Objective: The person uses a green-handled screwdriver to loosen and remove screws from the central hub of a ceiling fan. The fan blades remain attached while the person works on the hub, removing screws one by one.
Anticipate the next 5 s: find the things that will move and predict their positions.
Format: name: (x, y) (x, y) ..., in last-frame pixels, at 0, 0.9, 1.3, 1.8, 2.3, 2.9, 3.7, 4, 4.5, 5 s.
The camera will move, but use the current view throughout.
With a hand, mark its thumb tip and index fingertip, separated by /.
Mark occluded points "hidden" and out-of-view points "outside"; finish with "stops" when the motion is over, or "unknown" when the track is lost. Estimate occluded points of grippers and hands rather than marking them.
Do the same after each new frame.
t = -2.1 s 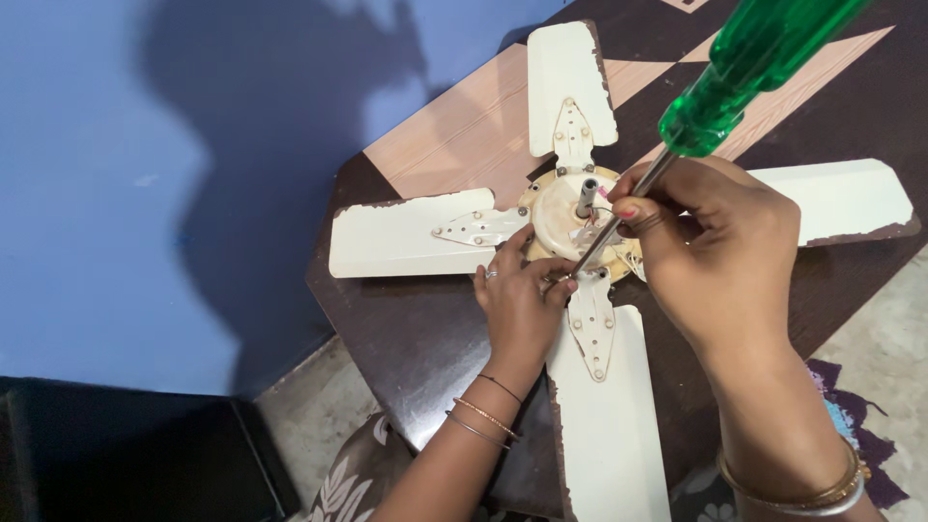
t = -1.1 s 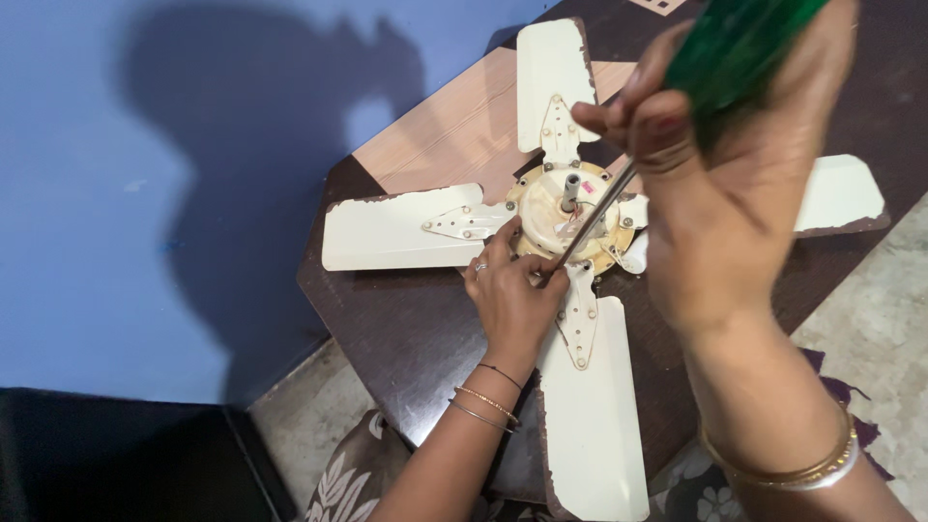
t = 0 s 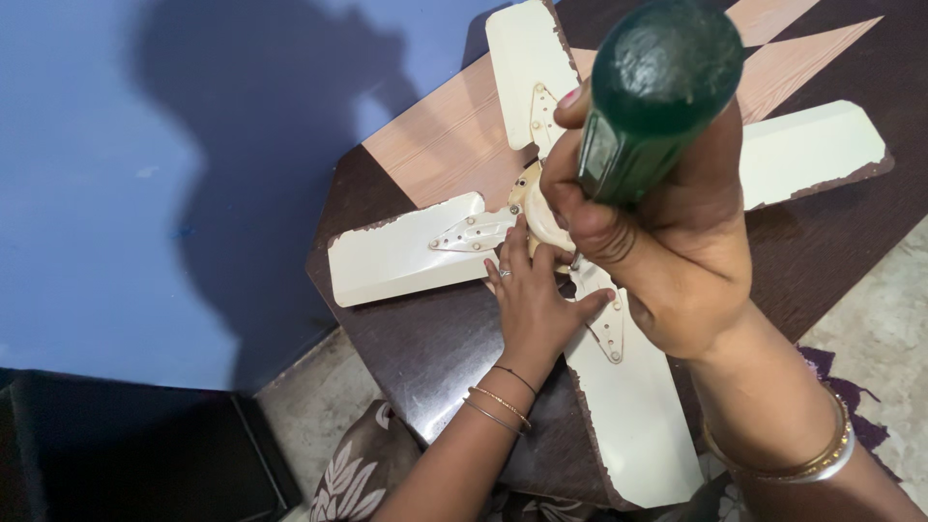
green-handled screwdriver: (624, 174) (728, 113) (755, 114) (749, 117) (739, 120) (712, 163) (697, 106) (684, 111) (708, 93) (689, 123)
white four-blade ceiling fan: (563, 210) (579, 207) (584, 210) stops
right hand: (569, 212)/(652, 84) (703, 144)/outside (715, 157)/(851, 36) (727, 171)/(826, 69) (741, 185)/(793, 93) (718, 191)/(712, 133) (733, 173)/(705, 121) (737, 179)/(702, 121) (802, 160)/(741, 100) (753, 186)/(692, 110)

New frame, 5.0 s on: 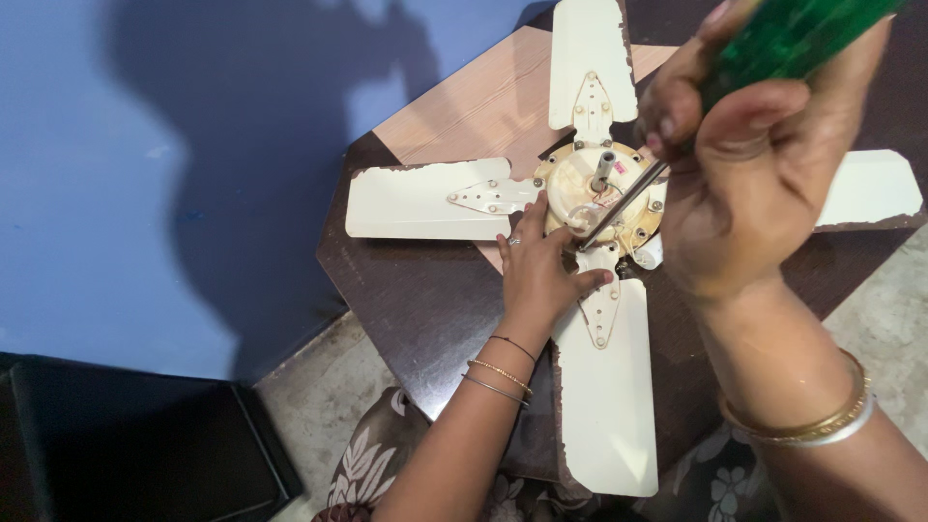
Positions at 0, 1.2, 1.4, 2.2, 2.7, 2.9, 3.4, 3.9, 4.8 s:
green-handled screwdriver: (722, 90) (723, 101) (699, 110) (654, 104) (612, 72) (646, 67) (682, 94) (667, 126) (707, 110)
left hand: (609, 285)/(578, 246) (612, 283)/(575, 244) (613, 283)/(571, 222) (610, 281)/(570, 233) (608, 277)/(570, 241) (609, 278)/(572, 246) (607, 280)/(568, 239) (603, 283)/(564, 226) (603, 283)/(562, 217)
right hand: (788, 146)/(722, 80) (817, 92)/(766, 31) (759, 113)/(754, 32) (744, 85)/(641, 75) (659, 45)/outside (669, 38)/outside (707, 120)/(654, 82) (711, 153)/(628, 123) (718, 148)/(745, 48)

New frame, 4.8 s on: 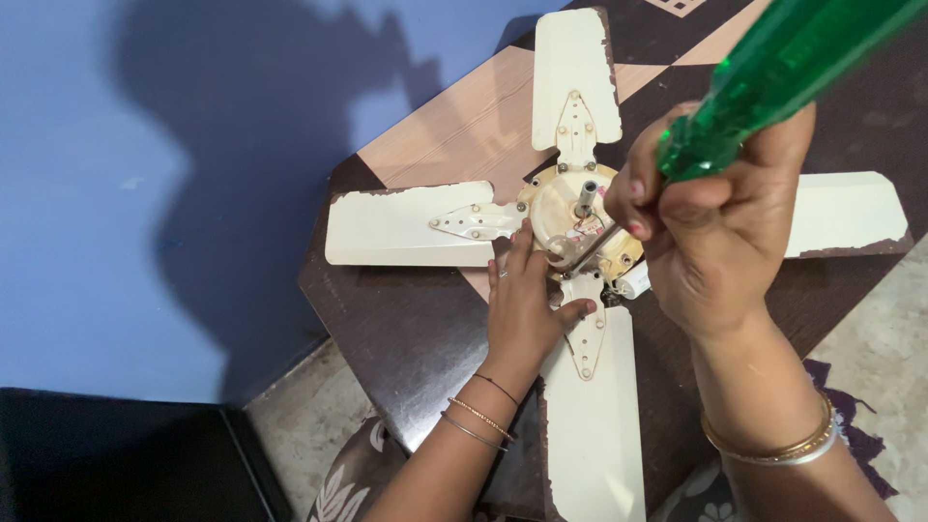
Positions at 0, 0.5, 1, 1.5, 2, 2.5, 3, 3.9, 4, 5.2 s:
green-handled screwdriver: (687, 157) (671, 178) (714, 140) (712, 145) (700, 147) (700, 149) (704, 145) (473, 271) (603, 202) (916, 72)
left hand: (592, 311)/(549, 243) (593, 309)/(554, 256) (595, 309)/(555, 250) (597, 311)/(556, 255) (598, 311)/(556, 252) (599, 312)/(554, 244) (599, 312)/(555, 249) (558, 262)/(550, 250) (574, 295)/(552, 261) (611, 314)/(587, 266)
right hand: (698, 201)/(727, 90) (716, 202)/(632, 153) (696, 183)/(741, 115) (695, 193)/(747, 114) (684, 182)/(738, 105) (683, 186)/(737, 111) (683, 183)/(740, 110) (496, 295)/(474, 233) (590, 230)/(584, 188) outside

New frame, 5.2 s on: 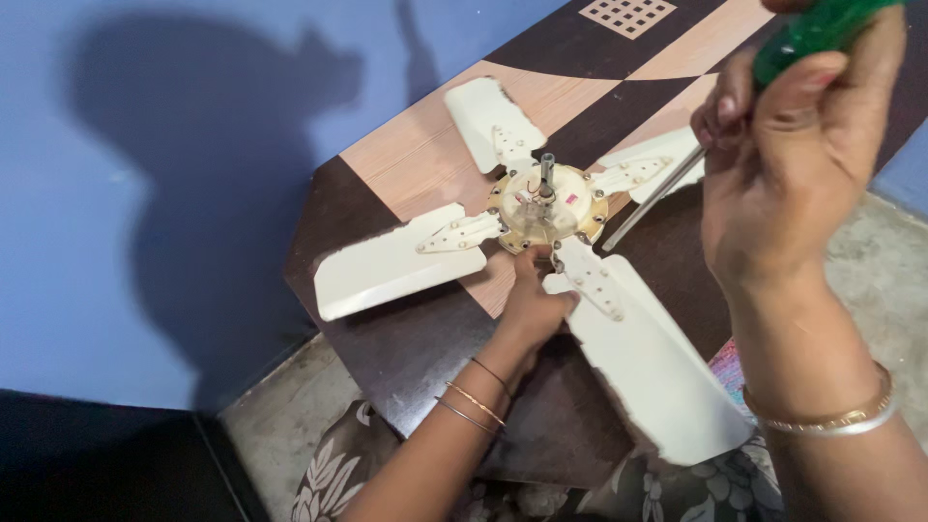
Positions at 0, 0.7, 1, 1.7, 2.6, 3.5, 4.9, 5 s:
green-handled screwdriver: (771, 70) (691, 79) (674, 96) (672, 96) (639, 112) (710, 128) (690, 135) (678, 139)
right hand: (810, 100)/(832, 30) (698, 121)/(721, 71) (677, 126)/(705, 76) (678, 110)/(698, 70) (721, 78)/(615, 119) (660, 154)/(706, 112) (645, 153)/(689, 120) (634, 150)/(679, 119)

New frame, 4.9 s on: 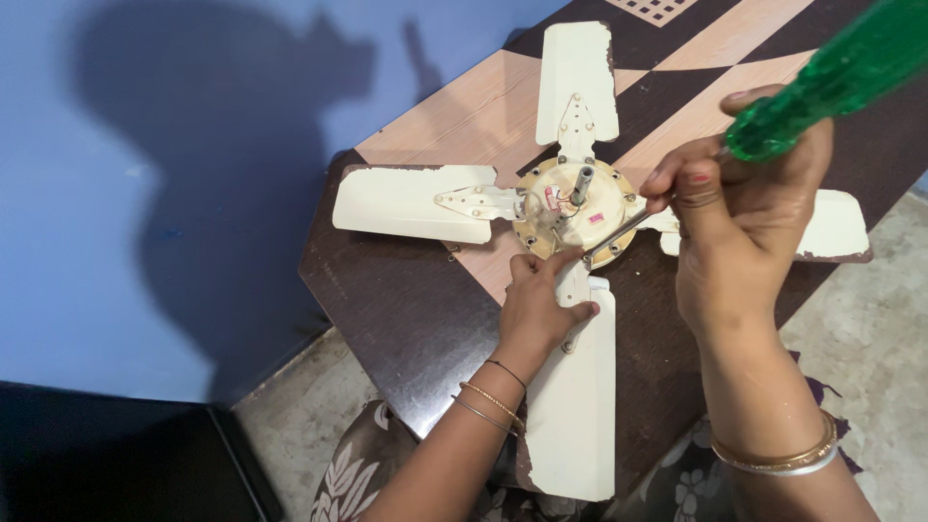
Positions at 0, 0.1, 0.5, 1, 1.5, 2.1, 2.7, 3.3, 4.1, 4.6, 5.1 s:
green-handled screwdriver: (742, 142) (730, 146) (750, 129) (635, 157) (675, 94) (718, 92) (740, 86) (834, 56) (831, 107) (782, 124) (773, 125)
left hand: (595, 315)/(575, 252) (596, 314)/(574, 252) (596, 313)/(574, 252) (592, 315)/(575, 253) (582, 315)/(571, 253) (593, 313)/(576, 251) (582, 321)/(572, 259) (551, 305)/(554, 256) (652, 309)/(666, 274) (565, 317)/(597, 288) (599, 294)/(581, 256)
right hand: (691, 161)/(740, 124) (679, 157)/(729, 123) (697, 144)/(746, 103) (625, 183)/(600, 142) (633, 155)/(614, 145) (638, 167)/(641, 170) (651, 162)/(660, 183) (731, 121)/(729, 129) (729, 164)/(744, 168) (696, 180)/(701, 173) (678, 184)/(684, 177)

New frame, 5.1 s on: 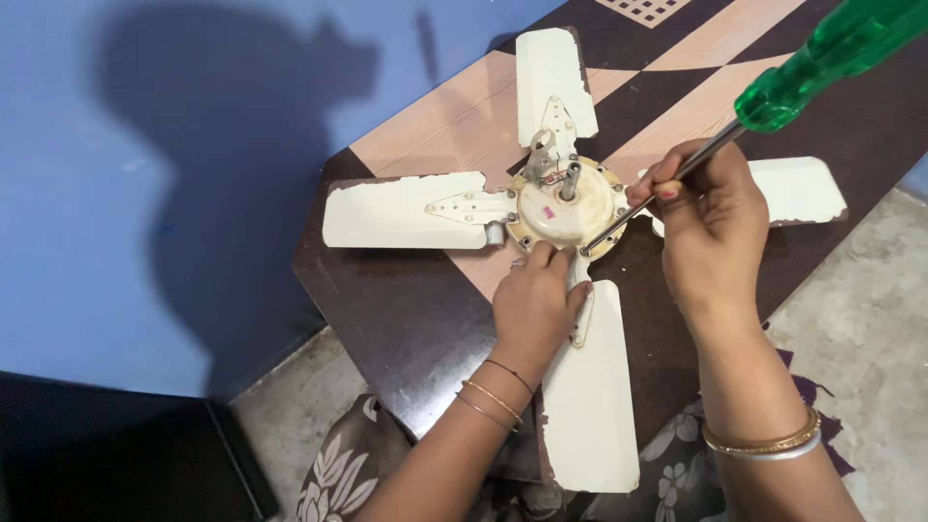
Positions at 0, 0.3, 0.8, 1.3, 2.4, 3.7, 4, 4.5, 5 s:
green-handled screwdriver: (750, 119) (693, 126) (632, 104) (665, 116) (636, 111) (770, 89) (669, 121) (679, 114) (609, 112)
left hand: (589, 287)/(571, 250) (591, 288)/(582, 245) (586, 286)/(576, 244) (585, 287)/(578, 247) (585, 291)/(578, 248) (586, 289)/(546, 249) stops
right hand: (661, 177)/(666, 169) (646, 193)/(637, 181) (599, 173)/(599, 171) (617, 176)/(617, 177) (641, 160)/(604, 179) (700, 149)/(674, 158) (628, 164)/(611, 167) (631, 160)/(620, 166) (585, 175)/(585, 180)

